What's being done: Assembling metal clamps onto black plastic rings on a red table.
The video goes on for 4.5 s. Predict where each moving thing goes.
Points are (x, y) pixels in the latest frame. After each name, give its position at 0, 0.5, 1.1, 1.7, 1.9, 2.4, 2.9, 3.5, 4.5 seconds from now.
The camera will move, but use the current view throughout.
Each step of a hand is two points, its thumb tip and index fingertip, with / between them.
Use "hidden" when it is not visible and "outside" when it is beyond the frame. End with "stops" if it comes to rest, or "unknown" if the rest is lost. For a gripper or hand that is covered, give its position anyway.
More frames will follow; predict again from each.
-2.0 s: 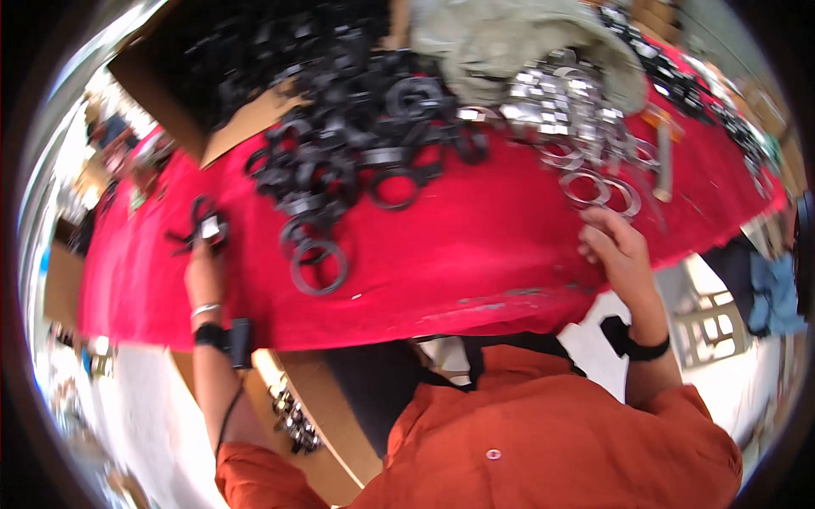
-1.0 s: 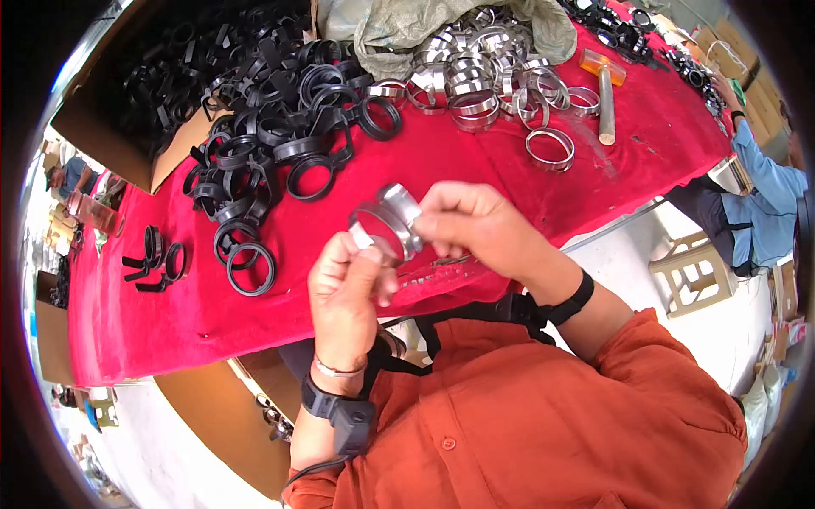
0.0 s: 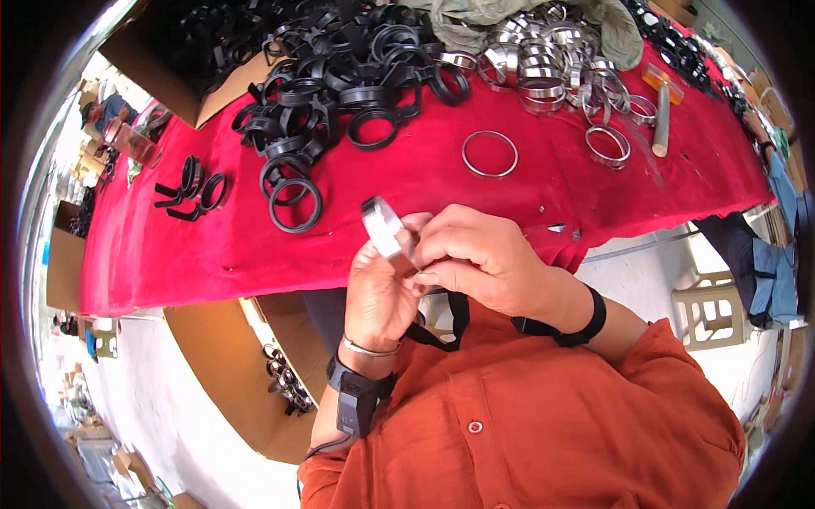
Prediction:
silver metal clamp band: (388, 235) (435, 200) (468, 183) (427, 196) (422, 190) (414, 198) (427, 242) (410, 247) (213, 203)
black plastic ring with tab: (295, 205) (335, 189) (357, 187) (400, 196) (403, 202) (405, 203) (420, 242) (404, 246) (214, 203)
left hand: (396, 229)/(414, 218) (320, 216)/(320, 209) (306, 193)/(304, 169) (394, 243)/(391, 225) (406, 251)/(404, 232) (408, 252)/(406, 234) (366, 249)/(394, 268) (400, 281)/(384, 254) (232, 219)/(221, 229)
right hand: (432, 272)/(426, 261) (461, 230)/(460, 227) (482, 219)/(481, 213) (437, 222)/(442, 215) (430, 222)/(437, 217) (429, 239)/(421, 233) (426, 199)/(422, 205) (443, 240)/(409, 221) (497, 198)/(480, 184)

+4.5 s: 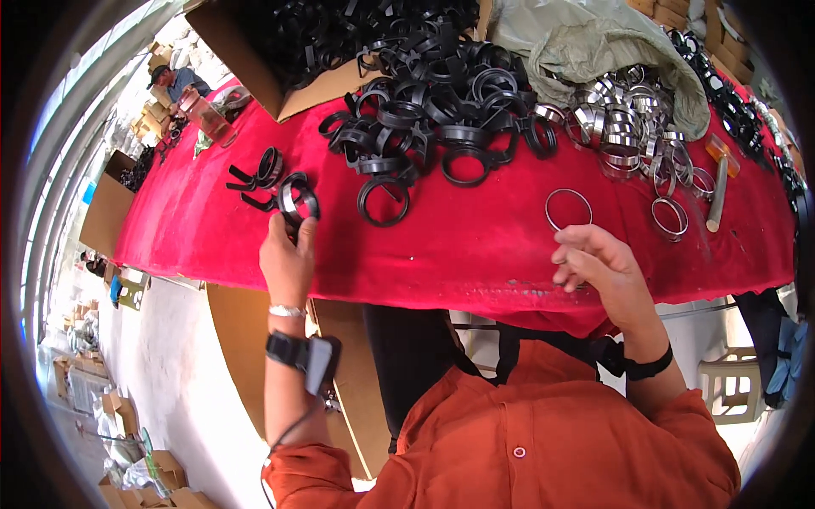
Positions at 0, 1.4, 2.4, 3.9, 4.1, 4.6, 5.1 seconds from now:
silver metal clamp band: (298, 201) (284, 174) stops
silver metal clamp band: (569, 211) (501, 252) (519, 283) (554, 233) (552, 234) (579, 220) (528, 215)
black plastic ring with tab: (298, 201) (284, 174) stops
black plastic ring with tab: (383, 201) (383, 201) (383, 201) (506, 209) (536, 200) (539, 193) (528, 220)
left hand: (310, 219)/(296, 227) (468, 247)/(489, 239) (505, 282)/(504, 246) (446, 211)/(442, 209) (458, 173)/(468, 146) (498, 205)/(512, 185) (481, 243)/(487, 250)
right hand: (572, 255)/(558, 239) (562, 251)/(558, 243) (555, 274)/(545, 267) (573, 264)/(575, 260) (573, 267)/(575, 263) (598, 252)/(599, 249) (552, 252)/(550, 242)

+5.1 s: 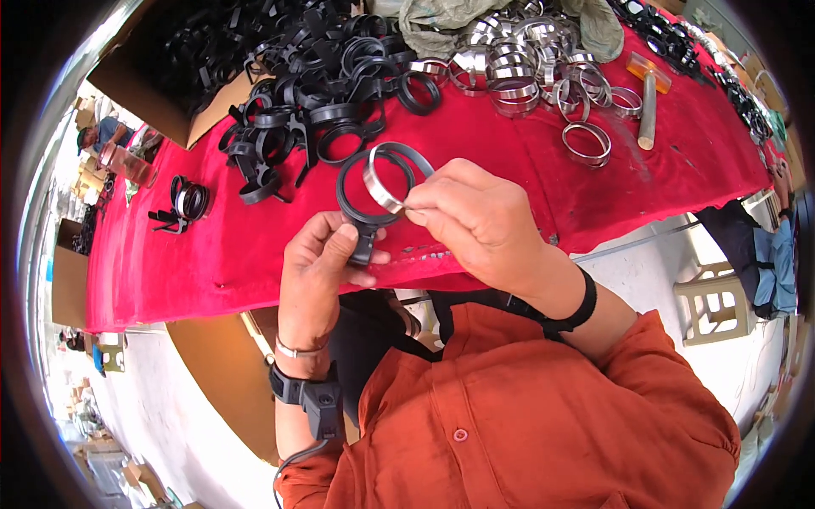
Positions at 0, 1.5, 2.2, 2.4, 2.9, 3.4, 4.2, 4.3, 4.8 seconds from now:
silver metal clamp band: (399, 179) (376, 239) (391, 283) (381, 271) (202, 206) (191, 155) stops
black plastic ring with tab: (376, 187) (376, 238) (391, 282) (382, 270) (202, 206) (191, 155) stops
silver metal clamp band: (586, 144) (586, 144) (586, 144) (586, 144) (586, 144) (578, 142) (457, 169) (443, 172) (363, 193)
black plastic ring with tab: (260, 190) (260, 190) (260, 190) (260, 190) (260, 190) (260, 190) (352, 176) (362, 176) (362, 176)
silver metal clamp band: hidden hidden hidden hidden hidden hidden (518, 98) (518, 98) (503, 128)
left hand: (352, 222)/(364, 227) (350, 258)/(374, 264) (394, 304)/(393, 295) (380, 292)/(376, 287) (208, 228)/(198, 224) (214, 169)/(203, 165) (375, 219)/(368, 198) (412, 221)/(401, 198) (317, 209)/(334, 221)
right hand: (428, 213)/(420, 203) (408, 204)/(392, 209) (419, 217)/(403, 234) (427, 211)/(412, 229) (562, 161)/(549, 159) (582, 163)/(584, 154) (500, 165)/(487, 172) (481, 170)/(469, 177) (491, 165)/(495, 159)

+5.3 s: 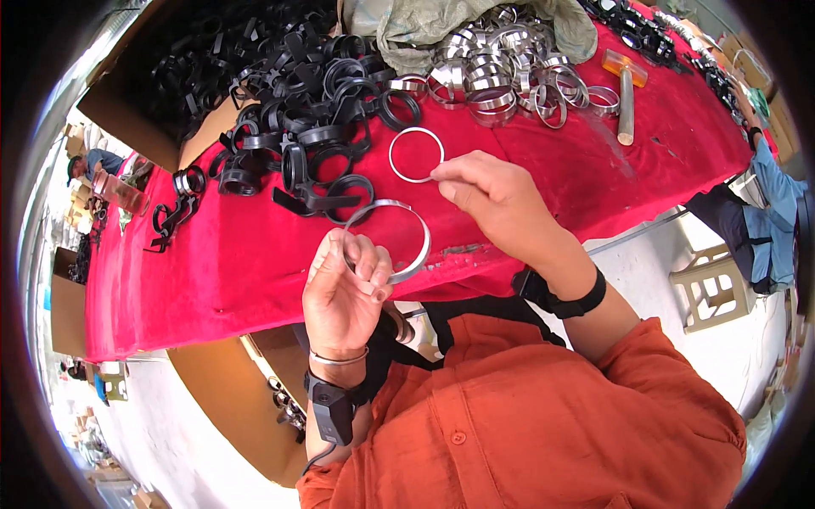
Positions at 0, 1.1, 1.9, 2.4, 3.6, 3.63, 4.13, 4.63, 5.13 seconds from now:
silver metal clamp band: (386, 242) (453, 214) (366, 222) (367, 246) (362, 266) (358, 262) (216, 240) (169, 228) (169, 228)
black plastic ring with tab: (350, 200) (353, 212) (361, 233) (361, 247) (362, 266) (358, 262) (216, 240) (169, 228) (169, 228)
silver metal clamp band: (416, 155) (417, 152) (417, 152) (417, 152) (417, 152) (417, 152) (417, 152) (415, 149) (366, 231)
left hand: (327, 243)/(350, 255) (366, 237)/(351, 223) (368, 284)/(358, 263) (371, 285)/(367, 274) (314, 278)/(359, 294) (312, 278)/(356, 294) (207, 256)/(219, 274) (210, 233)/(199, 227) (314, 254)/(320, 235)
right hand: (445, 191)/(444, 178) (477, 219)/(476, 226) (398, 259)/(400, 253) (398, 282)/(400, 278) (387, 247)/(376, 237) (384, 255)/(371, 236) (425, 249)/(406, 231) (423, 194)/(419, 168) (410, 216)/(404, 241)

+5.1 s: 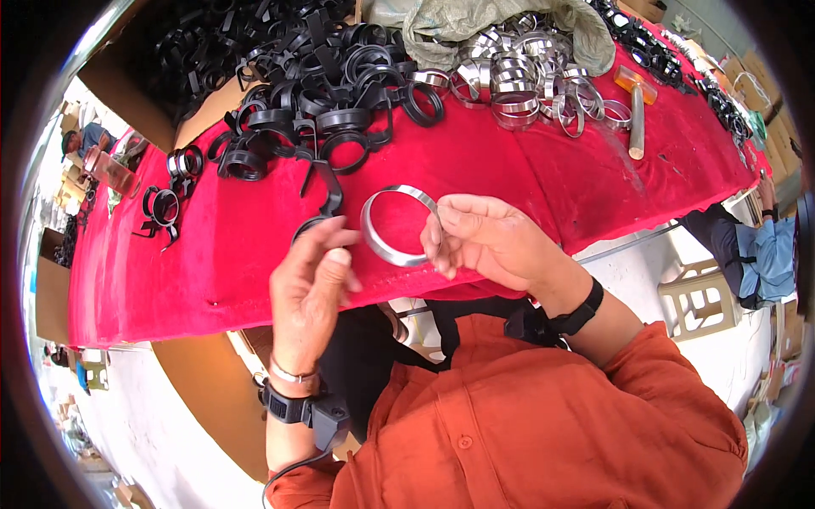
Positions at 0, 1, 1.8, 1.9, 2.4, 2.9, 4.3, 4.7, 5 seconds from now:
silver metal clamp band: (402, 225) (465, 220) (406, 231) (401, 235) (382, 253) (413, 292) (517, 224) (395, 276) (392, 283)
black plastic ring with tab: (313, 233) (361, 239) (393, 239) (392, 241) (382, 254) (412, 292) (339, 283) (378, 281) (385, 284)
left hand: (337, 247)/(341, 227) (358, 267)/(356, 242) (382, 286)/(381, 247) (386, 290)/(383, 251) (364, 281)/(370, 280) (359, 291)/(386, 310) (350, 321)/(337, 294) (377, 328)/(367, 293) (383, 329)/(377, 297)
right hand: (445, 213)/(437, 238) (475, 233)/(474, 237) (427, 262)/(423, 256) (425, 271)/(422, 266) (411, 296)/(404, 289) (415, 240)/(415, 256) (508, 268)/(530, 254) (424, 312)/(427, 300) (423, 319)/(422, 309)

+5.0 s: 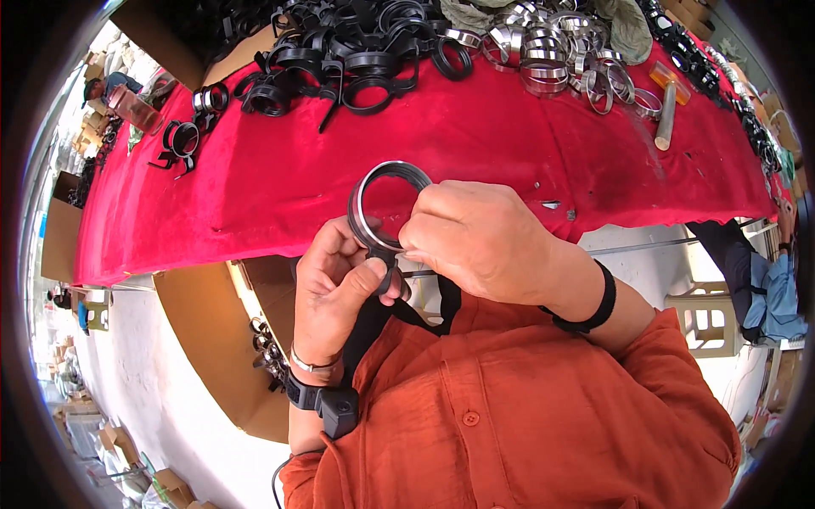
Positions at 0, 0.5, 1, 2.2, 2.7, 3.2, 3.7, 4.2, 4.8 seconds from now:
silver metal clamp band: (395, 206) (391, 236) (378, 217) (198, 151) stops
black plastic ring with tab: (388, 210) (391, 236) (378, 217) (198, 151) stops
black plastic ring with tab: (452, 60) (452, 60) (452, 60) (459, 66) (456, 142) (383, 123) (381, 142) (351, 128) (375, 132)
silver metal clamp band: hidden hidden hidden hidden (552, 67) (512, 87) (440, 159) (430, 159) (410, 186)
silver metal clamp band: hidden hidden hidden hidden (553, 58) (519, 77) (459, 155) (465, 146) (551, 106)
left hand: (380, 257)/(380, 227) (349, 245)/(374, 257) (332, 228)/(369, 243) (281, 147)/(270, 120) (439, 173)/(430, 150) (397, 166)/(393, 159) (403, 166)/(403, 154) (408, 180)/(390, 166) (353, 200)/(365, 185)
right hand: (423, 256)/(423, 243) (431, 187)/(425, 190) (417, 207)/(392, 187) (455, 93)/(464, 87) (475, 178)/(481, 165) (533, 88)/(536, 90) (477, 155)/(471, 165) (475, 153)/(471, 166) (480, 175)/(462, 155)

